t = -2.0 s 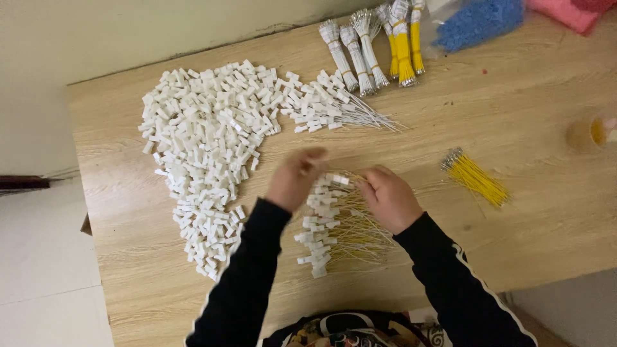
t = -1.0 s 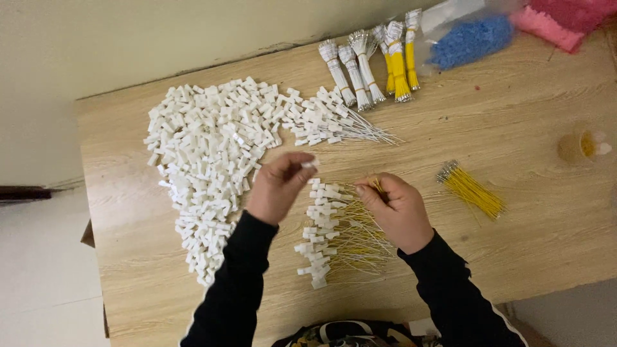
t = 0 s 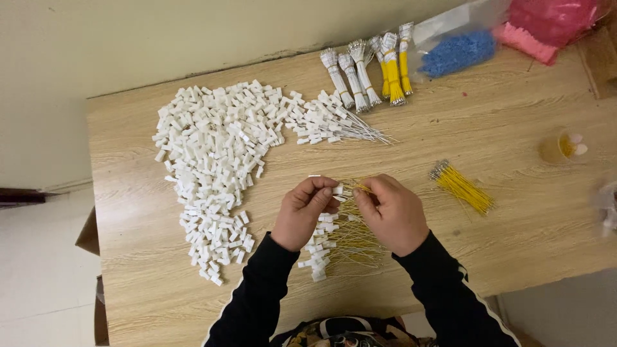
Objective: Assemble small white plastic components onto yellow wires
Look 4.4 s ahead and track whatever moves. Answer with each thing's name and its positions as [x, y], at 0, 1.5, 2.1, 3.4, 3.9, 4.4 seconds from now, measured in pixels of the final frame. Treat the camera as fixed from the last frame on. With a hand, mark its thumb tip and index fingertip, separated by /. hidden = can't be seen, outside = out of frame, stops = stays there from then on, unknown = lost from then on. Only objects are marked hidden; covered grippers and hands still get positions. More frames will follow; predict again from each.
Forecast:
small bunch of yellow wires: [363, 188] [359, 188] [353, 183] [372, 177] [362, 209] [349, 208]
white plastic connector with wire: hidden hidden hidden [292, 145] [333, 202] [329, 204]
left hand: [328, 190]/[335, 184] [332, 192]/[335, 187] [305, 143]/[303, 136] [294, 152]/[294, 143] [333, 205]/[332, 198] [323, 203]/[328, 203]
right hand: [356, 191]/[360, 189] [352, 190]/[352, 195] [356, 187]/[361, 195] [361, 178]/[360, 177] [354, 210]/[352, 206] [340, 213]/[344, 221]

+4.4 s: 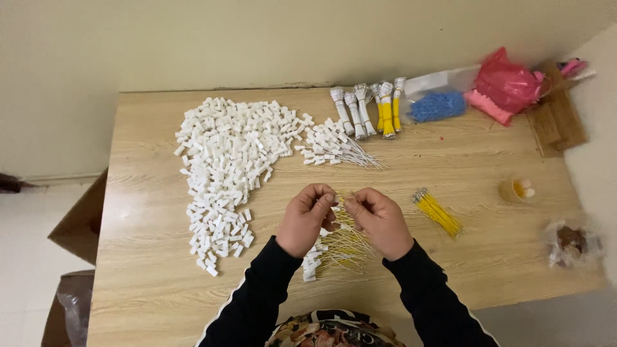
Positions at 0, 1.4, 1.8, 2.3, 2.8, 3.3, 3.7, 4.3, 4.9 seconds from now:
small bunch of yellow wires: [354, 199] [367, 227] [363, 223] [360, 222] [359, 219] [357, 213] [356, 211] [352, 213] [350, 196]
white plastic connector with wire: [335, 198] [347, 229] [345, 227] [330, 219] [334, 217] [331, 212] [330, 213] [332, 215] [335, 202]
left hand: [331, 196]/[334, 197] [342, 228]/[344, 230] [340, 224]/[342, 222] [325, 211]/[329, 211] [327, 209]/[328, 211] [325, 203]/[327, 206] [324, 204]/[326, 206] [325, 205]/[327, 208] [311, 181]/[310, 176]
right hand: [346, 202]/[348, 209] [361, 221]/[359, 231] [352, 228]/[354, 232] [348, 226]/[351, 223] [346, 221]/[348, 218] [349, 216]/[352, 213] [348, 214]/[353, 212] [342, 216]/[346, 215] [347, 201]/[352, 207]

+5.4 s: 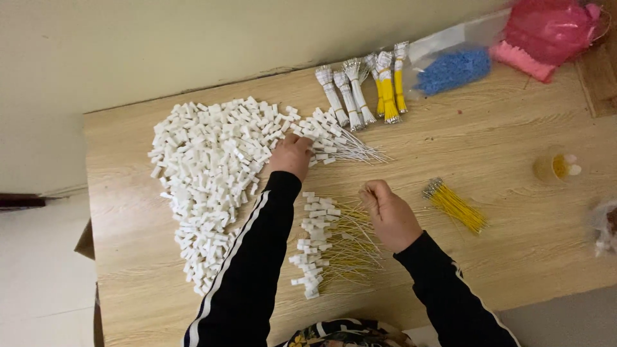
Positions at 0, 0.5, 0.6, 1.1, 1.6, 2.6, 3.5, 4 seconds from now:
small bunch of yellow wires: [367, 191] [355, 207] [349, 216] [340, 238] [343, 257] [348, 259] [342, 242] [348, 219]
white plastic connector with wire: hidden [295, 176] [298, 205] [315, 241] [321, 252] [316, 249] [322, 241] [334, 221]
left hand: [309, 152]/[309, 143] [298, 185]/[297, 175] [301, 213]/[301, 203] [311, 244]/[313, 241] [314, 249]/[317, 249] [306, 238]/[311, 234] [315, 233]/[319, 230] [331, 212]/[331, 207]
right hand: [365, 195]/[365, 194] [341, 211]/[344, 206] [334, 222]/[338, 217] [331, 242]/[331, 237] [331, 258]/[329, 252] [333, 262]/[336, 257] [333, 249]/[335, 243] [347, 221]/[346, 220]

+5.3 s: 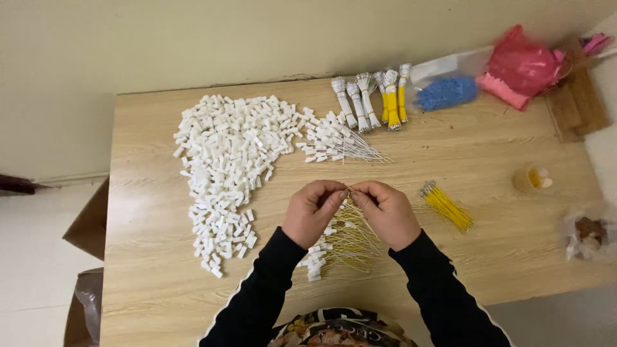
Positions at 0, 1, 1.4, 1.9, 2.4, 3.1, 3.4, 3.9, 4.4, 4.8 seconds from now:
small bunch of yellow wires: [358, 192] [359, 206] [367, 212] [362, 213] [361, 212] [355, 207] [355, 206] [376, 183] [384, 178] [367, 187]
white plastic connector with wire: [345, 192] [340, 206] [334, 208] [332, 209] [336, 213] [341, 210] hidden hidden hidden hidden
white plastic connector with wire: hidden hidden hidden hidden hidden hidden hidden hidden [331, 109] [303, 185]
left hand: [341, 192]/[345, 186] [337, 207]/[340, 207] [323, 199]/[335, 200] [322, 197]/[335, 203] [327, 202]/[338, 206] [335, 202]/[340, 207] [330, 139]/[327, 137] [353, 126]/[338, 119] [341, 116]/[333, 105] [298, 183]/[301, 173]
right hand: [355, 192]/[351, 189] [349, 210]/[349, 205] [356, 214]/[357, 208] [353, 216]/[353, 214] [351, 216]/[351, 214] [351, 211]/[351, 209] [356, 207]/[355, 211] [377, 188]/[379, 186] [379, 176]/[378, 173] [364, 190]/[362, 186]

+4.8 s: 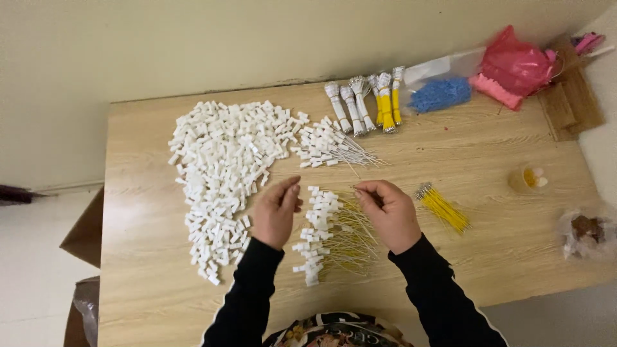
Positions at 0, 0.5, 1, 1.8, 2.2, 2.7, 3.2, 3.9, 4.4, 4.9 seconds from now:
small bunch of yellow wires: [362, 191] [345, 213] [343, 223] [343, 218] [339, 220] [342, 212] hidden hidden hidden hidden
small bunch of yellow wires: hidden hidden hidden hidden hidden hidden hidden [430, 197] [460, 185] [476, 188]
white plastic connector with wire: [298, 190] [311, 213] [321, 221] [322, 219] [324, 221] [325, 212] hidden hidden hidden hidden
left hand: [292, 189]/[295, 179] [303, 214]/[309, 201] [313, 219]/[318, 209] [313, 216]/[317, 209] [318, 218]/[321, 214] [318, 213]/[316, 209] [314, 214]/[313, 210] [306, 219]/[308, 214] [304, 222]/[306, 218] [298, 226]/[300, 222]
right hand: [358, 194]/[356, 190] [341, 218]/[338, 216] [336, 225]/[337, 227] [342, 220]/[340, 216] [337, 224]/[338, 221] [345, 219]/[343, 216] [425, 209]/[440, 196] [426, 202]/[434, 200] [457, 187]/[459, 187] [460, 183]/[469, 196]

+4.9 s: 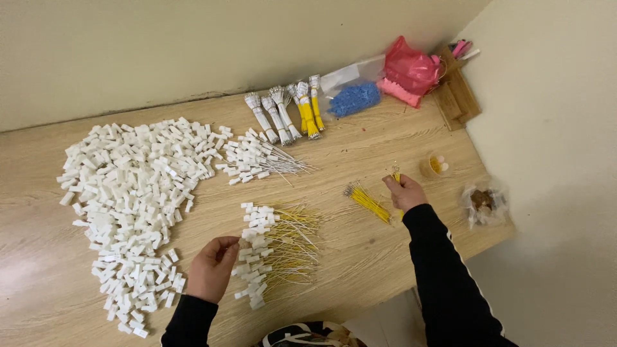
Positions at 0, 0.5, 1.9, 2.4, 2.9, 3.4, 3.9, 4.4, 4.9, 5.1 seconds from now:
small bunch of yellow wires: [398, 180] [393, 178] [314, 182] [280, 206] [279, 224] [283, 226] [279, 222] [277, 222] [329, 174] [321, 177]
white plastic connector with wire: hidden hidden [244, 150] [241, 213] [251, 227] [255, 233] [258, 231] [263, 227] [256, 220] hidden
left hand: [237, 247]/[239, 243] [241, 246]/[245, 238] [244, 159]/[245, 150] [248, 218]/[243, 204] [245, 234]/[247, 221] [249, 234]/[251, 223] [252, 231]/[254, 224] [258, 228]/[258, 222] [254, 224]/[254, 216] [249, 186]/[247, 176]
right hand: [384, 177]/[393, 188] [383, 176]/[376, 180] [300, 187]/[299, 187] [272, 211]/[273, 202] [269, 232]/[273, 227] [269, 231]/[273, 228] [275, 229]/[275, 223] [275, 226]/[274, 221] [319, 176]/[317, 182] [313, 177]/[311, 189]

